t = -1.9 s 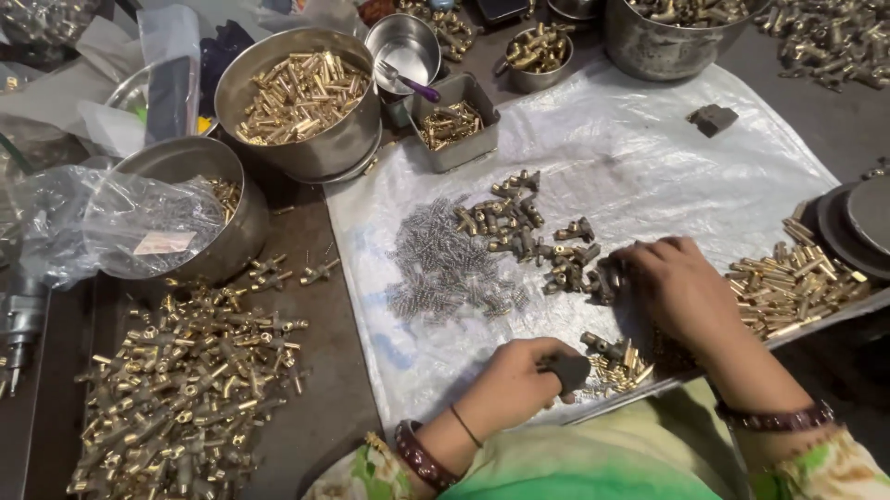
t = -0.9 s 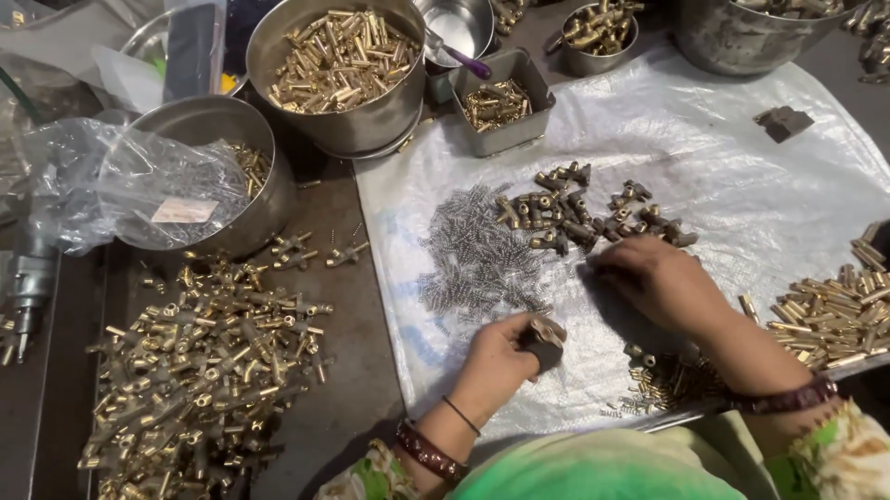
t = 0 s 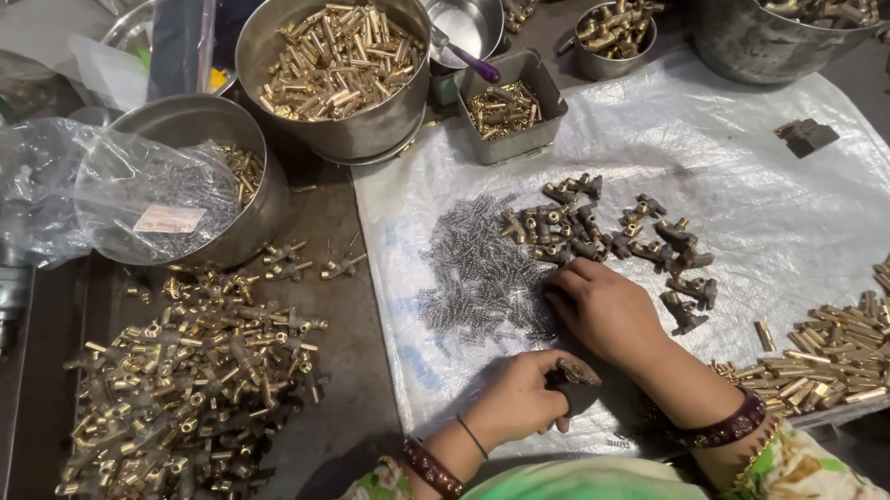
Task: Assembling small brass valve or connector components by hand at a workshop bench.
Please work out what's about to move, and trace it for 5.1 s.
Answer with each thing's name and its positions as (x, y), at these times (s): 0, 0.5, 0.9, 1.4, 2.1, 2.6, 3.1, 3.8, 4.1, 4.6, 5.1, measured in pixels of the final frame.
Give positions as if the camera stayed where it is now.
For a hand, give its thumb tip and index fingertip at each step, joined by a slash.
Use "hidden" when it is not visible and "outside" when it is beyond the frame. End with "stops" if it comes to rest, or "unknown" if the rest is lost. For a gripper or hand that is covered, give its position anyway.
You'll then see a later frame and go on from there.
brass valve body: (574, 374) (572, 368) (568, 369) (565, 385) (559, 378) (555, 373) (568, 392) (569, 385) (566, 384) (574, 390) (579, 446)
brass stem: (763, 335) (763, 335) (763, 335) (763, 335) (763, 335) (763, 335) (763, 335) (674, 333) (583, 372) (583, 387) hidden
left hand: (566, 402)/(594, 384) (562, 399)/(585, 380) (566, 399)/(584, 377) (572, 406)/(580, 380) (575, 353)/(588, 331) (553, 392)/(571, 370) (567, 417)/(585, 392) (566, 417)/(592, 397) (559, 416)/(580, 386) (582, 418)/(590, 405) (596, 414)/(599, 443)
right hand: (552, 300)/(553, 284) (578, 324)/(579, 307) (595, 372)/(589, 356) (601, 389)/(599, 372) (644, 344)/(642, 324) (593, 373)/(592, 350) (590, 401)/(592, 386) (678, 355)/(669, 329) (600, 364)/(588, 357) (600, 383)/(589, 372) (574, 353)/(565, 334)

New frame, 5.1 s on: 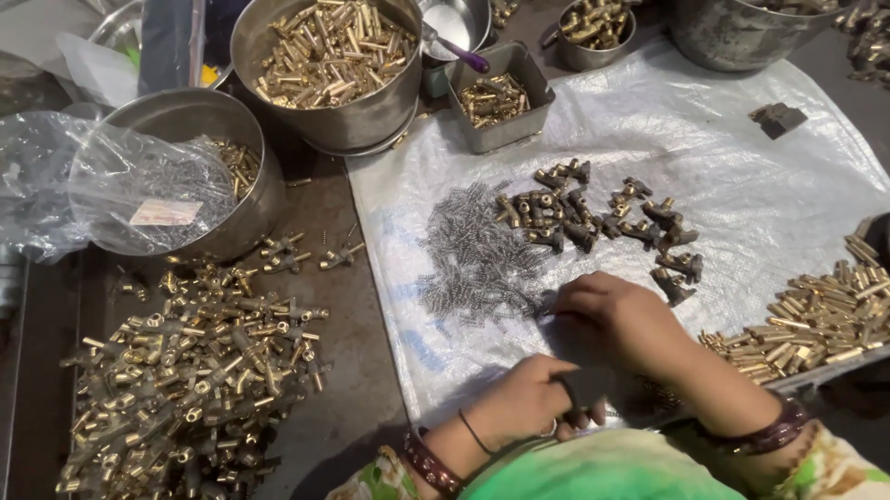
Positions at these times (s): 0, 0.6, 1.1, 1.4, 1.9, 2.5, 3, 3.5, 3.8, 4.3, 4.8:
brass valve body: (577, 414) (549, 372) (538, 361) (545, 371) hidden hidden hidden hidden hidden hidden hidden
brass valve body: (672, 286) (672, 286) (672, 286) (672, 286) (546, 361) (552, 348) (557, 360) (562, 349) (558, 351) (557, 348) (567, 355)
left hand: (592, 383)/(596, 411) (556, 335)/(568, 381) (532, 315)/(548, 349) (548, 328)/(560, 362) (568, 368)/(580, 338) (555, 372)/(568, 347) (557, 381)/(571, 360) (565, 377)/(594, 357) (562, 374)/(590, 355) (559, 375)/(574, 350) (557, 382)/(568, 369)
right hand: (568, 327)/(559, 309) (576, 312)/(573, 299) (570, 364)/(560, 340) (584, 349)/(584, 334) (643, 311)/(641, 293) (592, 313)/(591, 295) (587, 365)/(580, 348) (812, 281)/(817, 270) (775, 276)/(786, 266) (590, 340)/(576, 331) (585, 347)/(574, 337)

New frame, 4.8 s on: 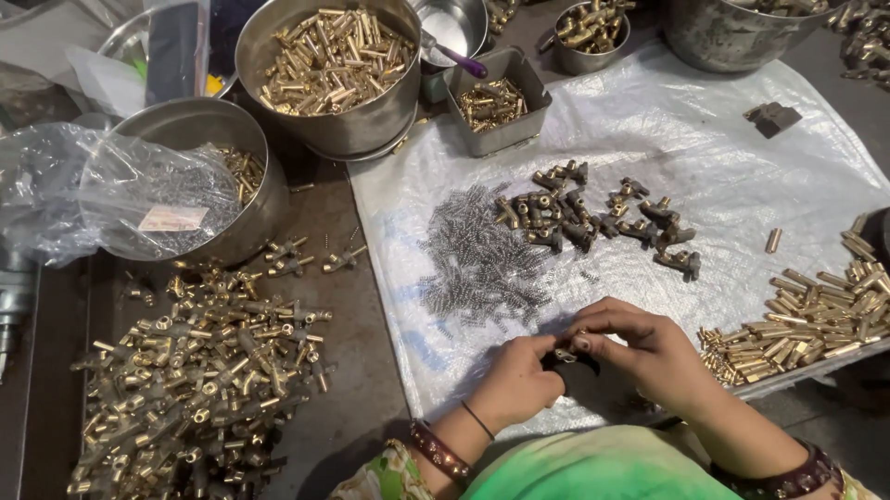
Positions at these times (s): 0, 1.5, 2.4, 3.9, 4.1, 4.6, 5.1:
brass valve body: (567, 354) (552, 365) (540, 359) hidden hidden hidden hidden
brass valve body: (650, 356) (650, 356) hidden (550, 340) (547, 336) (554, 333) (559, 344)
brass stem: (773, 240) (773, 240) (773, 240) (773, 240) (773, 240) (695, 271) (621, 300)
left hand: (559, 381)/(569, 368) (561, 335)/(576, 362) (533, 319)/(554, 341) (553, 359)/(564, 331) (552, 357)/(560, 328) (571, 351)/(582, 330) (569, 363)/(579, 348)
right hand: (584, 345)/(574, 336) (720, 319)/(717, 302) (568, 361)/(563, 345) (563, 296)/(563, 278) (570, 328)/(561, 311) (720, 234)/(742, 217) (630, 308)/(618, 293)

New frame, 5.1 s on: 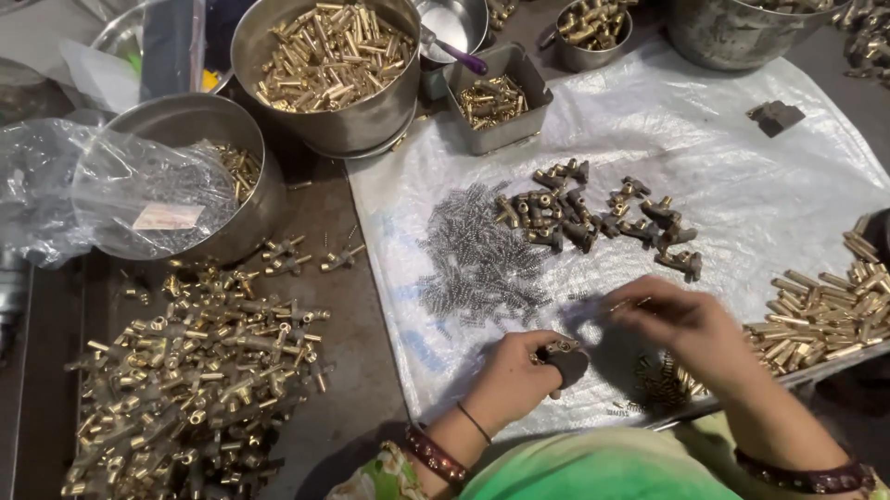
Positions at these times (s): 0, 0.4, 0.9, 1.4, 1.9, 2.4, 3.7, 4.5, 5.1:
brass valve body: (559, 347) (566, 352) (540, 359) (548, 362) (538, 354) (544, 373) hidden hidden hidden
brass valve body: (680, 262) (680, 262) (680, 262) (680, 262) (680, 262) (680, 262) (553, 348) (547, 340) (541, 337)
brass stem: (622, 304) (576, 346) hidden hidden hidden hidden hidden hidden hidden
small steel spring: (577, 299) (577, 299) (577, 299) (577, 299) (577, 299) (577, 299) hidden (582, 325) (568, 334)
left hand: (569, 367)/(579, 352) (562, 379)/(578, 352) (553, 343)/(569, 348) (547, 347)/(564, 350) (534, 313)/(552, 350) (547, 331)/(559, 358) (564, 360)/(569, 346) (565, 354)/(570, 341) (560, 353)/(565, 340)
right hand: (631, 313)/(619, 297) (590, 339)/(588, 340) (659, 338)/(653, 319) (648, 379)/(639, 356) (573, 363)/(560, 340) (574, 372)/(570, 352) (595, 312)/(596, 293) (594, 342)/(585, 312) (595, 360)/(577, 325)

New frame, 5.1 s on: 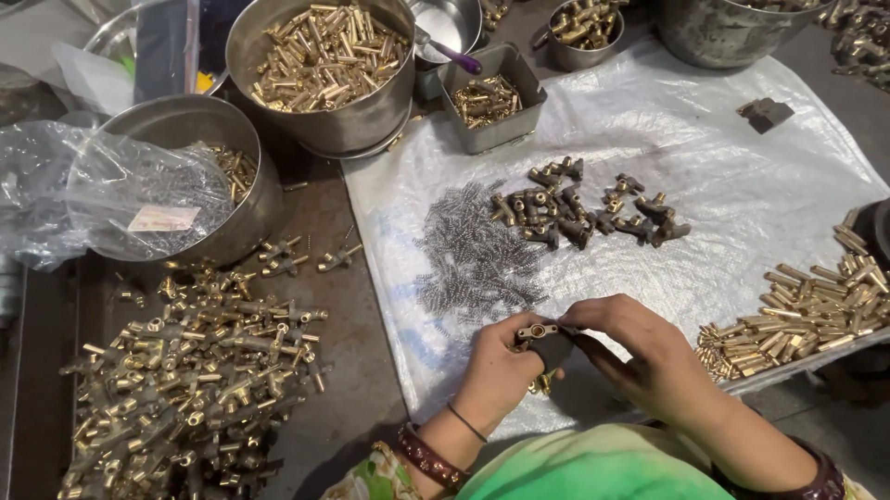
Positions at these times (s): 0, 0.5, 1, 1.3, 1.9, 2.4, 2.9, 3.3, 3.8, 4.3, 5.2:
brass valve body: (537, 332) (543, 336) (549, 347) (549, 347) (155, 328) (503, 324) (569, 352) (562, 356) (557, 355) (552, 354) hidden
brass stem: hidden hidden hidden hidden hidden (677, 273) (578, 346) (569, 350) hidden hidden hidden
left hand: (556, 347)/(561, 334) (554, 354)/(560, 336) (557, 364)/(556, 341) (559, 368)/(558, 347) (175, 350)/(147, 320) (490, 344)/(496, 306) (567, 378)/(577, 359) (564, 378)/(574, 357) (565, 348)/(578, 360) (548, 313)/(568, 361) (576, 342)/(580, 373)
right hand: (590, 353)/(572, 318) (587, 333)/(578, 306) (572, 356)/(556, 326) (573, 362)/(562, 337) (790, 272)/(794, 267) (682, 282)/(670, 267) (594, 340)/(584, 338) (585, 343)/(578, 336) (660, 347)/(657, 330) (606, 361)/(609, 342) (580, 231)/(578, 214)

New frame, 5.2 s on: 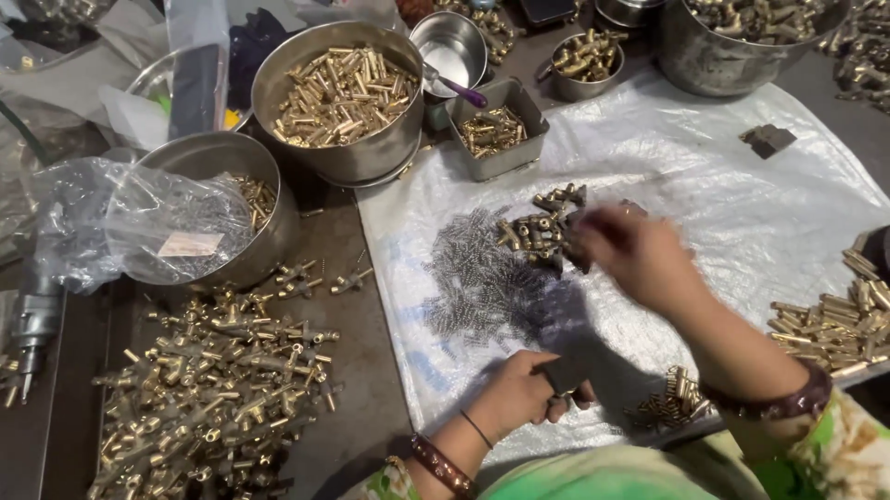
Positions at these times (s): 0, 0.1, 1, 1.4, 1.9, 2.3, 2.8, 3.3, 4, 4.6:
brass valve body: (675, 259) (675, 259) (675, 259) (675, 259) (675, 259) (675, 259) (662, 265) (544, 345) (557, 357) (562, 359)
left hand: (581, 365)/(587, 397) (577, 367)/(584, 395) (555, 353)/(573, 384) (543, 331)/(563, 372) (534, 349)/(545, 360) (547, 341)/(560, 378) (552, 358)/(565, 381) (567, 364)/(564, 347) (555, 384)/(573, 350) (559, 387)/(577, 364)
right hand: (584, 255)/(582, 239) (612, 187)/(603, 160) (667, 411)/(652, 384) (637, 372)/(640, 354) (574, 379)/(560, 354) (574, 386)/(567, 364) (669, 285)/(662, 253) (587, 360)/(589, 337) (580, 356)/(577, 342) (787, 313)/(799, 303)

